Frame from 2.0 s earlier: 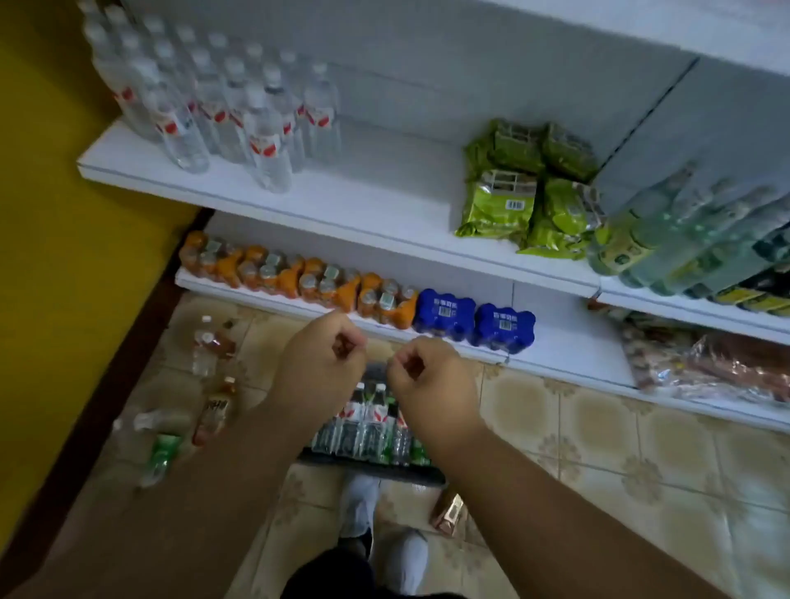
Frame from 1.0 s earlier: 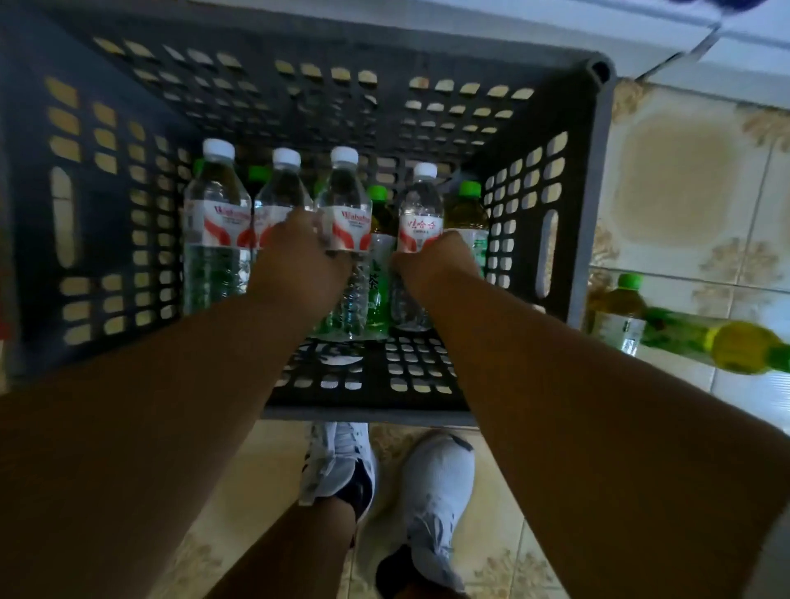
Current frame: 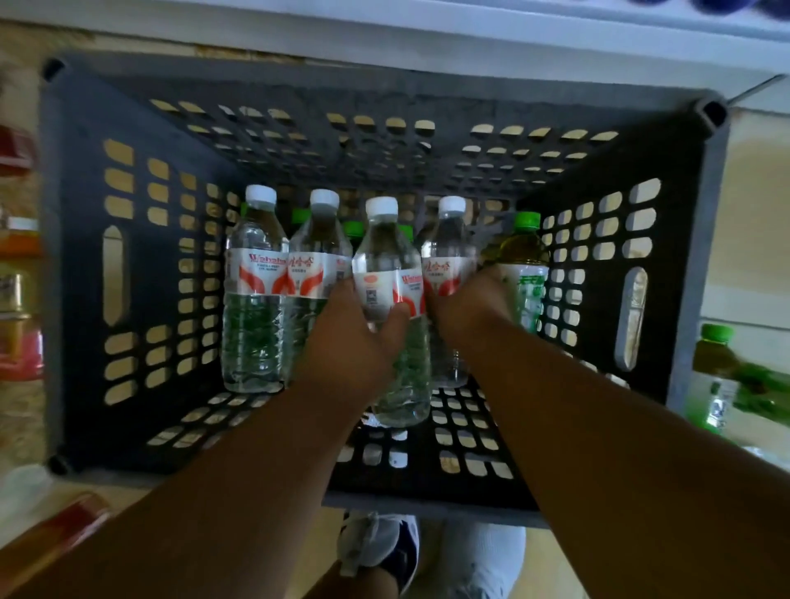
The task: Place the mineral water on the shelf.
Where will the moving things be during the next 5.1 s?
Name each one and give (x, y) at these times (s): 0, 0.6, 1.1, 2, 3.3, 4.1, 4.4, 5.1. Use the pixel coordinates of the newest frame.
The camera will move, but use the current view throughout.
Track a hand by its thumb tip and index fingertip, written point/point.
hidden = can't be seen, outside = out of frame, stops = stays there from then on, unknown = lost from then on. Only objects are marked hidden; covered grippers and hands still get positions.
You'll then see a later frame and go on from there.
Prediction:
clear water bottle with red and white label: (448, 290) (331, 556) hidden hidden hidden hidden hidden hidden

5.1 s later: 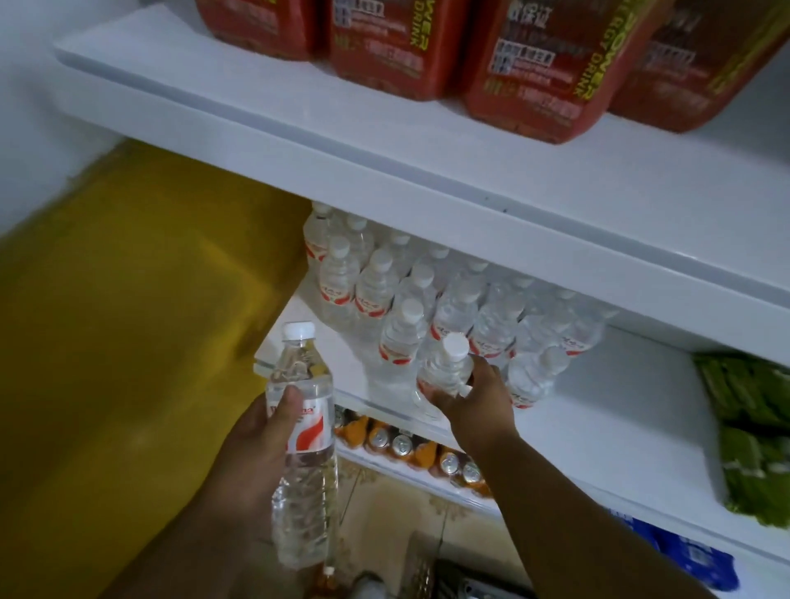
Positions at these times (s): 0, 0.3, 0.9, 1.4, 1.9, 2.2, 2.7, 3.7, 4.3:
clear water bottle with red and white label: (304, 447) (315, 433) (327, 413) (333, 405) (335, 391) (328, 385) (291, 342) (297, 286) (305, 270)
clear water bottle with red and white label: (443, 377) (438, 365) (441, 360) (441, 353) (419, 362) stops
left hand: (290, 384)/(304, 371) (298, 383)/(306, 361) (313, 363)/(325, 353) (319, 361)/(330, 352) (325, 350)/(333, 341) (320, 346)/(330, 333) (320, 330)/(295, 285) (323, 303)/(292, 288) (315, 295)/(302, 272)
right hand: (422, 388)/(453, 354) (417, 378)/(447, 344) (419, 380)/(443, 366) (420, 371)/(445, 356) (417, 380)/(450, 369) (365, 345)/(369, 348) (274, 278)/(298, 284) (291, 245)/(299, 246) (289, 231)/(305, 210)

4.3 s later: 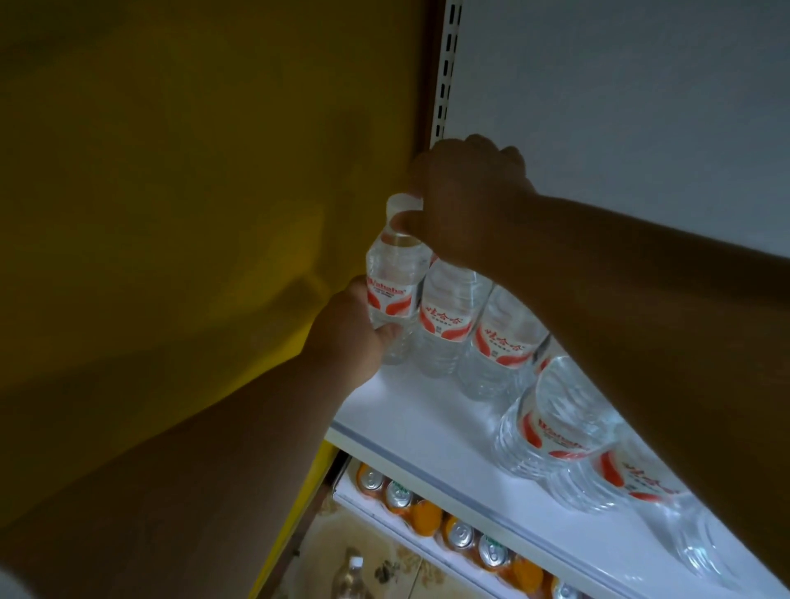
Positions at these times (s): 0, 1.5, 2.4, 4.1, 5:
clear water bottle with red and white label: (394, 284) (378, 282) (396, 280) (383, 275) (383, 275)
left hand: (405, 323)/(388, 287) (413, 307)/(370, 261) (414, 306)/(388, 266) (430, 356)/(428, 356) (450, 527)/(474, 506)
right hand: (386, 212)/(412, 184) (342, 228)/(384, 212) (380, 210)/(412, 208) (450, 267)/(454, 224) (495, 439)/(501, 363)

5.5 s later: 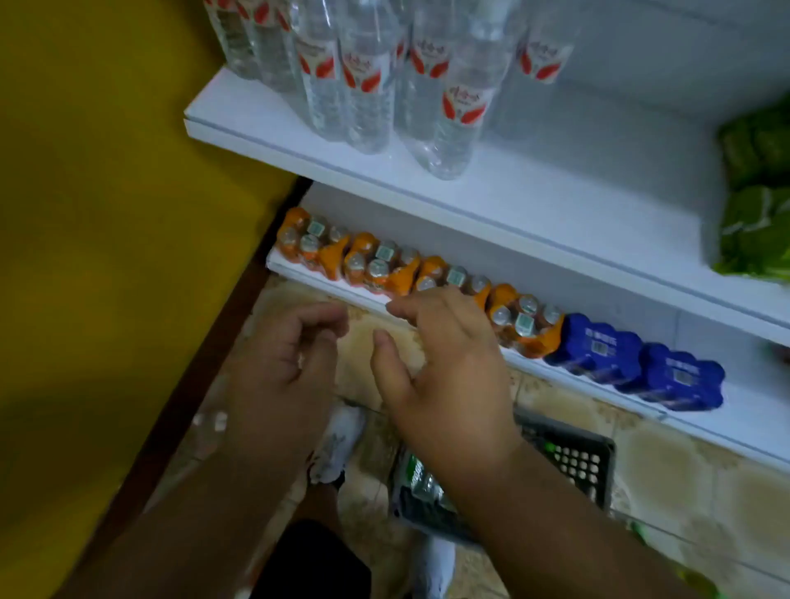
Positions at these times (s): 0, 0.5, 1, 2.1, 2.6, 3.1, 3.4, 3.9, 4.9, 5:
clear water bottle with red and white label: hidden hidden (466, 495) (462, 469) (462, 547) hidden hidden hidden outside outside
clear water bottle with red and white label: hidden hidden (492, 485) (496, 479) (618, 534) hidden hidden hidden outside outside
left hand: (326, 326)/(346, 308) (388, 472)/(408, 461) (451, 479)/(465, 480) (467, 444)/(467, 458) unknown
right hand: (383, 332)/(389, 308) (421, 490)/(430, 468) (466, 492)/(478, 491) (493, 460)/(490, 458) (679, 468)/(600, 484) unknown

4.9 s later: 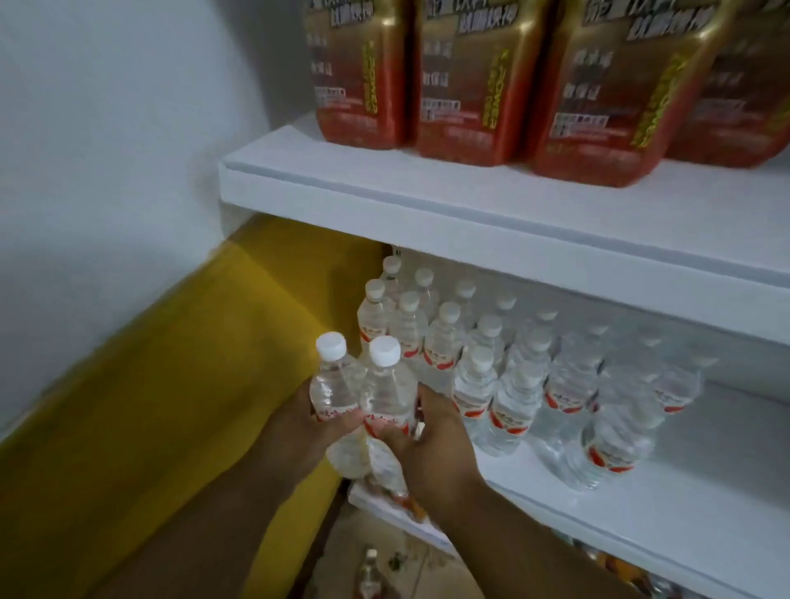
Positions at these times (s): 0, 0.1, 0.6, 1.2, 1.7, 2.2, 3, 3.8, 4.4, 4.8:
clear water bottle with red and white label: (341, 405) (346, 382) (353, 362) (355, 363) (357, 359) (359, 356) (360, 352) stops
clear water bottle with red and white label: (389, 414) (391, 391) (389, 377) (390, 374) (394, 369) (396, 367) (396, 364) (389, 365) stops
left hand: (366, 409)/(359, 375) (366, 390)/(363, 358) (367, 379)/(363, 346) (357, 368)/(381, 375) (354, 365)/(372, 374) (357, 363)/(368, 375) (359, 358)/(369, 370) (367, 387)/(384, 396) (399, 579)/(405, 586) outside
right hand: (368, 417)/(382, 390) (372, 395)/(386, 369) (374, 386)/(394, 358) (375, 379)/(404, 381) (378, 383)/(399, 372) (373, 380)/(401, 388) (386, 381)/(403, 374) (384, 395)/(408, 380) (428, 596)/(431, 596) outside

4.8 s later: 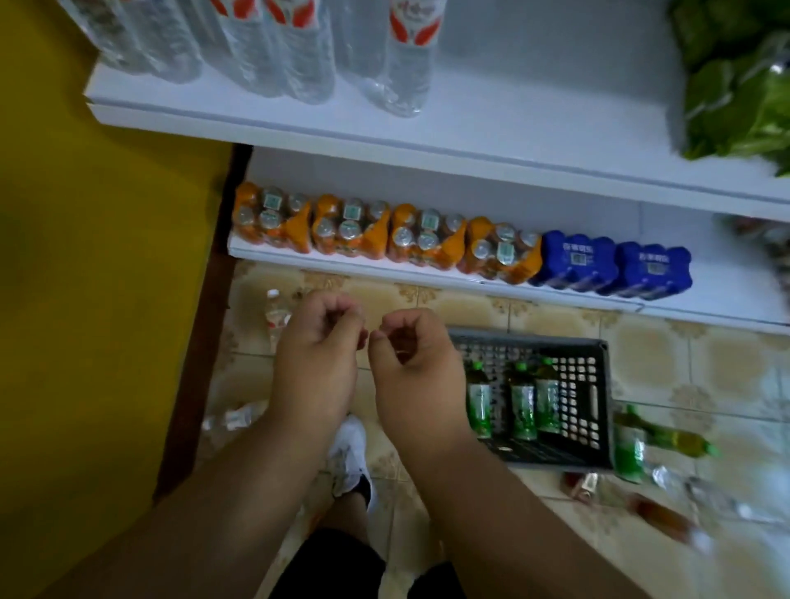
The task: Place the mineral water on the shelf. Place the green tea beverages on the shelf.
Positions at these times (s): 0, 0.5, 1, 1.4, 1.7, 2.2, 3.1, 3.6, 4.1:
green tea bottle with green cap: hidden (466, 392) (466, 392) (457, 393) (465, 384) (634, 425) hidden hidden hidden
green tea bottle with green cap: hidden (595, 431) (595, 431) (526, 418) (528, 416) outside hidden hidden hidden
left hand: (359, 311)/(365, 312) (545, 423)/(557, 431) (482, 403)/(485, 407) (468, 389)/(452, 392) (464, 376)/(472, 387) (659, 411)/(659, 424) unknown
right hand: (374, 332)/(378, 328) (563, 446)/(573, 450) (488, 425)/(493, 422) (476, 404)/(486, 397) (488, 388)/(484, 391) (744, 434)/(680, 424) unknown

